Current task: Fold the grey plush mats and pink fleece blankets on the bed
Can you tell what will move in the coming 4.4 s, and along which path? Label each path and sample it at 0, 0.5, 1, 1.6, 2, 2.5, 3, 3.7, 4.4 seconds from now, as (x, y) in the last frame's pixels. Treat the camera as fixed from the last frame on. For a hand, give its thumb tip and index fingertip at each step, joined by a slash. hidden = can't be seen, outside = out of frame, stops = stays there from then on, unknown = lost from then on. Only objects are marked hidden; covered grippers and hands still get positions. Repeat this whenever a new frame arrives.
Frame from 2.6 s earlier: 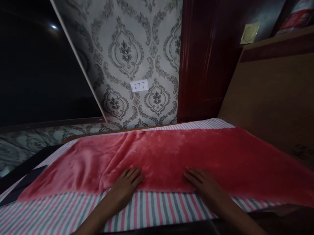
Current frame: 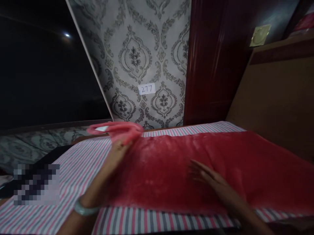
pink fleece blanket: (186, 170) (197, 170) (200, 167) (205, 165) (208, 165) (203, 166) (183, 167) (152, 168) (148, 170)
left hand: (132, 145)/(136, 141) (160, 193)/(173, 182) (168, 211)/(178, 198) (179, 200)/(187, 191) (179, 199)/(188, 191) (117, 182)/(113, 172) (115, 192)/(110, 184) (69, 188)/(64, 190) (75, 205)/(75, 196)
right hand: (200, 171)/(189, 161) (189, 170)/(182, 162) (171, 149)/(168, 151) (175, 142)/(173, 136) (175, 141)/(174, 134) (171, 139)/(171, 128) (138, 141)/(138, 135) (114, 134)/(116, 133) (117, 143)/(118, 143)

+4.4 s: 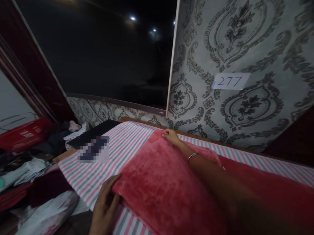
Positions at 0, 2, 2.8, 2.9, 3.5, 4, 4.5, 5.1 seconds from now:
pink fleece blanket: (201, 193) (257, 233) (241, 208) (244, 209) (242, 212) (237, 205) (237, 204) (238, 211)
left hand: (119, 190)/(119, 177) (110, 188)/(109, 175) (104, 190)/(103, 177) (113, 181)/(111, 170) (166, 137)/(168, 138) (169, 134)/(169, 136) (178, 136)/(178, 137) (189, 141)/(190, 140)

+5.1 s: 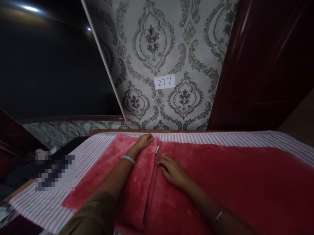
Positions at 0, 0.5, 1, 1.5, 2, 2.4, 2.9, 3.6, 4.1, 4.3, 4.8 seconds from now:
pink fleece blanket: (184, 184) (190, 192) (191, 201) (187, 196) (187, 189) (182, 190) (187, 190) (189, 196) (187, 190) stops
left hand: (151, 139)/(153, 138) (149, 152)/(152, 150) (130, 175)/(136, 169) (130, 165)/(132, 153) (137, 152)/(135, 143) (163, 156)/(161, 147) (162, 156)/(161, 147) (190, 152)/(190, 149) (190, 149)/(191, 150) (189, 147)/(190, 149) (191, 148)/(194, 146)
right hand: (162, 169)/(156, 167) (152, 199)/(153, 187) (147, 209)/(138, 209) (148, 223)/(140, 227) (162, 192)/(155, 178) (193, 175)/(189, 161) (267, 165)/(264, 154) (265, 164)/(263, 154) stops

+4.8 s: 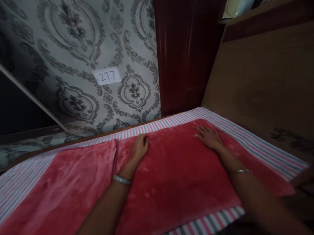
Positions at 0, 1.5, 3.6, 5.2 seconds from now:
pink fleece blanket: (152, 180) (154, 167) (95, 232) (113, 202)
left hand: (148, 140)/(149, 138) (154, 143)/(154, 135) (140, 136)/(145, 137) (138, 139)/(135, 142)
right hand: (194, 135)/(193, 127) (237, 147)/(237, 146) (175, 160)/(165, 149) outside/(143, 226)

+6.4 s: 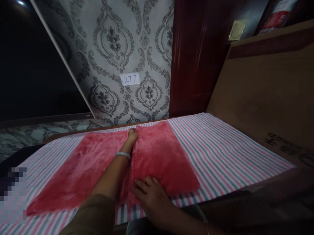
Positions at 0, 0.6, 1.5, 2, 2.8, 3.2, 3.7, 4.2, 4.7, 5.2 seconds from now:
pink fleece blanket: (128, 164) (127, 164) (129, 168) (129, 171) (130, 170) (127, 166) (119, 163) (113, 165) (117, 166) (124, 167)
left hand: (141, 132)/(137, 130) (157, 141)/(154, 131) (155, 184)/(152, 160) (126, 165)/(130, 155) (53, 193)/(53, 184) (44, 221)/(41, 204) (41, 226)/(48, 199) (27, 223)/(35, 207) (27, 218)/(30, 206) (27, 214)/(33, 208)
right hand: (138, 198)/(131, 190) (167, 177)/(163, 157) (151, 140)/(150, 132) (152, 142)/(151, 134) (146, 137)/(144, 132) (105, 137)/(102, 134) (92, 141)/(95, 141) (85, 138)/(90, 139) (86, 143)/(91, 142) (84, 141)/(88, 141)

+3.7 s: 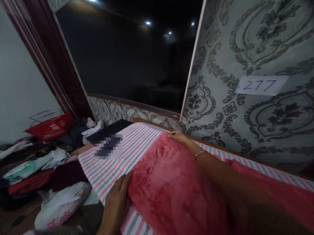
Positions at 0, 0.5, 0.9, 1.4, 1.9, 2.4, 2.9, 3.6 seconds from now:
pink fleece blanket: (201, 193) (191, 187) (197, 194) (201, 199) (206, 218) (220, 227) (220, 224) (225, 224)
left hand: (122, 193)/(131, 172) (119, 184)/(123, 171) (120, 181)/(121, 169) (121, 177)/(122, 171) (123, 178)/(122, 165) outside/(179, 216) outside outside
right hand: (167, 136)/(170, 138) (162, 130)/(166, 133) (161, 134)/(166, 136) (160, 132)/(162, 133) unknown

